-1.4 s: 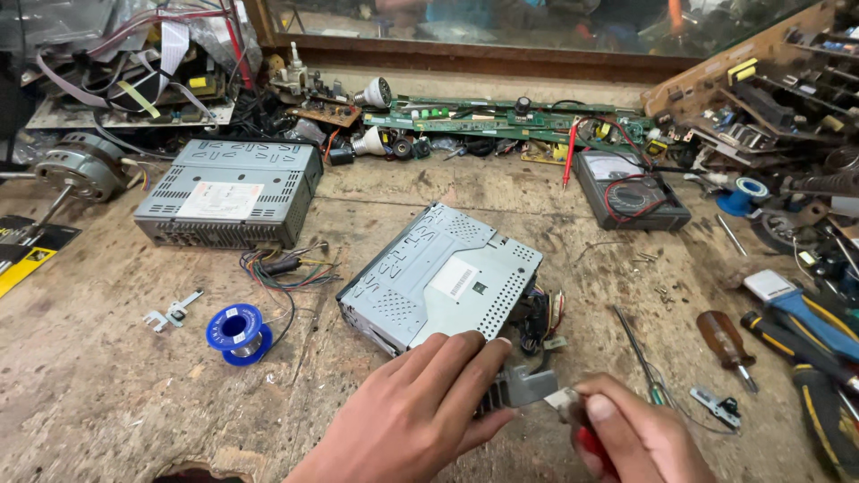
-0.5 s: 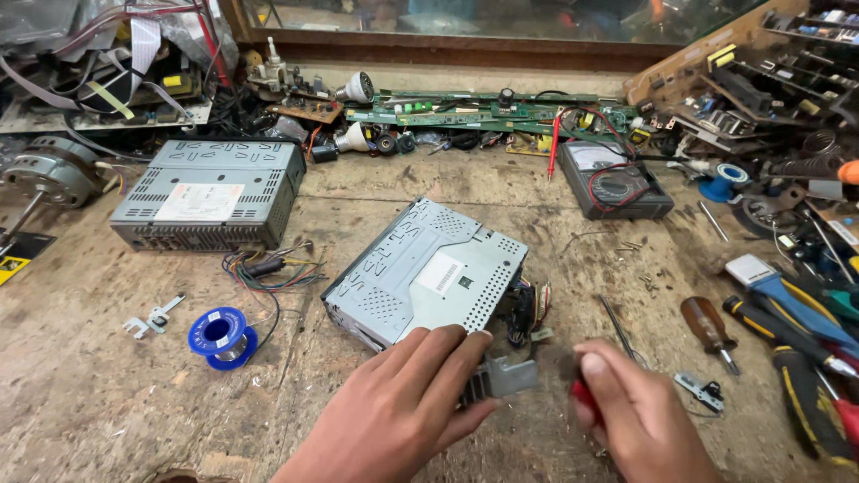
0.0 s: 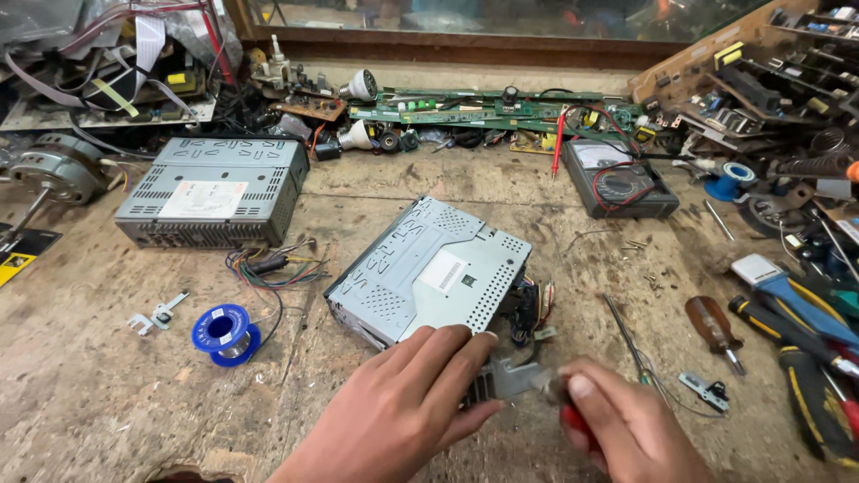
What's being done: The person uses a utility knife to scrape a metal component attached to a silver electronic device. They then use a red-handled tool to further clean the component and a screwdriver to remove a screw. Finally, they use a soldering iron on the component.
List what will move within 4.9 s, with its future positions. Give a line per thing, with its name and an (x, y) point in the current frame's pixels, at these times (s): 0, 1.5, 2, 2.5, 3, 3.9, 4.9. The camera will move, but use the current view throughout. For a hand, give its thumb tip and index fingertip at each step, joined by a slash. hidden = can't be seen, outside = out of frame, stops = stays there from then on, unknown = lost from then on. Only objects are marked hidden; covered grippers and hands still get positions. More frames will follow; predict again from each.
grey finned metal heatsink: (499, 381) (488, 394) (473, 369) (483, 398) (456, 384) (463, 376) (468, 388)
red utility knife: (574, 417) (714, 363) (730, 416) stops
stubby brown-handled screwdriver: (714, 330) (714, 330) (714, 330) (766, 270) (580, 327) (575, 415) (589, 402)
left hand: (509, 405)/(486, 341) (494, 422)/(479, 350) (460, 349)/(486, 358) (458, 341)/(524, 387) (428, 332)/(499, 362) (434, 323)/(508, 360) (452, 343)/(505, 421)
right hand: (577, 383)/(549, 397) (692, 352)/(700, 331) (724, 363)/(740, 338) (770, 297)/(788, 274) (578, 374)/(618, 281) (588, 442)/(575, 392) (660, 385)/(576, 365)

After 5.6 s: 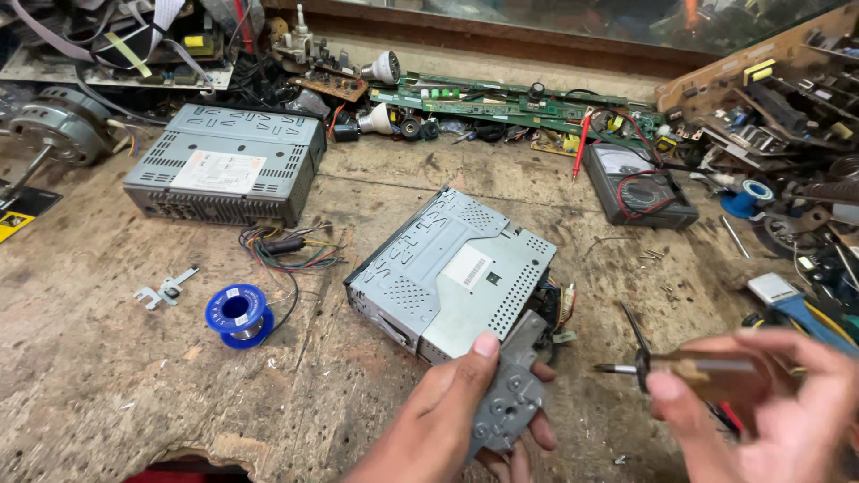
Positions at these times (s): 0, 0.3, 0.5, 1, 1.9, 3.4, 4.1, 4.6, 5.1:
grey finned metal heatsink: (510, 389) (514, 396) (541, 403) (587, 418) (522, 458) (512, 416) (576, 425) (592, 404) (585, 404)
stubby brown-handled screwdriver: (695, 373) (795, 362) (735, 347) stops
thin green-handled screwdriver: (635, 329) (635, 329) (635, 329) (747, 397) (745, 379) (624, 413) (704, 423) (825, 436) (760, 427)
blue-handled flat brush: (797, 307) (797, 307) (797, 307) (797, 307) (797, 307) (797, 307) (797, 307) (797, 307) (779, 320)
left hand: (489, 339)/(551, 380) (524, 343)/(577, 386) (575, 360)/(619, 412) (649, 379)/(669, 433) outside/(505, 411) (512, 457)/(469, 411) (593, 450)/(547, 408) (601, 435)/(558, 392) (574, 464)/(580, 375)
right hand: (658, 375)/(758, 339) (771, 337)/(833, 323) (794, 338)/(850, 323) (741, 378)/(771, 353) (770, 409)/(753, 364) (615, 419)/(620, 401) (739, 453)/(748, 440) (848, 445)/outside (848, 366)/outside

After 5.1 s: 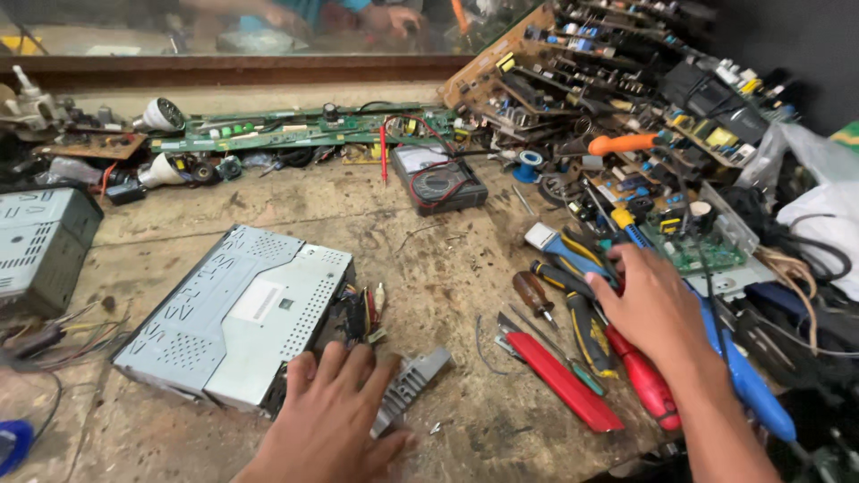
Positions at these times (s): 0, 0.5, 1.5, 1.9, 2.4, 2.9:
grey finned metal heatsink: (407, 385) (385, 388) (384, 385) (390, 385) (374, 400) (379, 394)
blue-handled flat brush: (568, 254) (565, 227) (505, 335) (517, 326) (480, 352) (473, 344)
left hand: (410, 444)/(394, 361) (370, 445)/(354, 376) (385, 420)/(364, 383) (386, 419)/(370, 377) (378, 423)/(366, 381) (384, 421)/(364, 383)
right hand: (592, 278)/(613, 259) (588, 225)/(588, 216) (467, 316)/(467, 322) (471, 309)/(473, 320) (441, 337)/(440, 341) (431, 341)/(435, 335)

